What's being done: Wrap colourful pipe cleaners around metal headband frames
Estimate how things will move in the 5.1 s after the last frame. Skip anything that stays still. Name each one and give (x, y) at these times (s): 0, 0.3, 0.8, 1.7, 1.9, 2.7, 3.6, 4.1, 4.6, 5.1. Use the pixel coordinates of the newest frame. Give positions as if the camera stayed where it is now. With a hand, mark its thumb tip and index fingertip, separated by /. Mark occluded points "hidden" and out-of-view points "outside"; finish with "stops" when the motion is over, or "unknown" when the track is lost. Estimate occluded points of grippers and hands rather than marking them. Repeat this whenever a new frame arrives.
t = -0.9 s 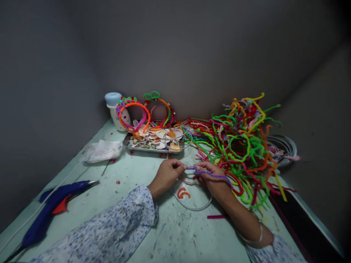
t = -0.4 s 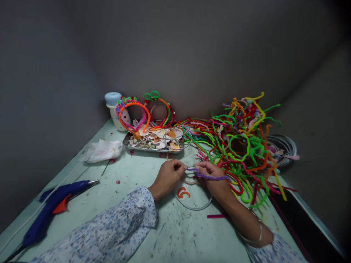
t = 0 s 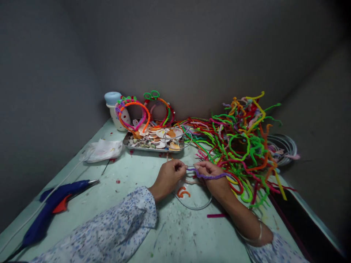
purple pipe cleaner: (210, 178) (209, 178) (209, 178) (207, 178) (207, 178) (208, 179) (207, 180) (208, 191) (204, 189) (193, 167)
left hand: (185, 167)/(186, 171) (185, 168)/(185, 171) (185, 166)/(186, 171) (185, 168)/(184, 170) (185, 168)/(184, 171) (186, 169)/(185, 170) (184, 169)/(184, 170) (184, 165)/(184, 167) stops

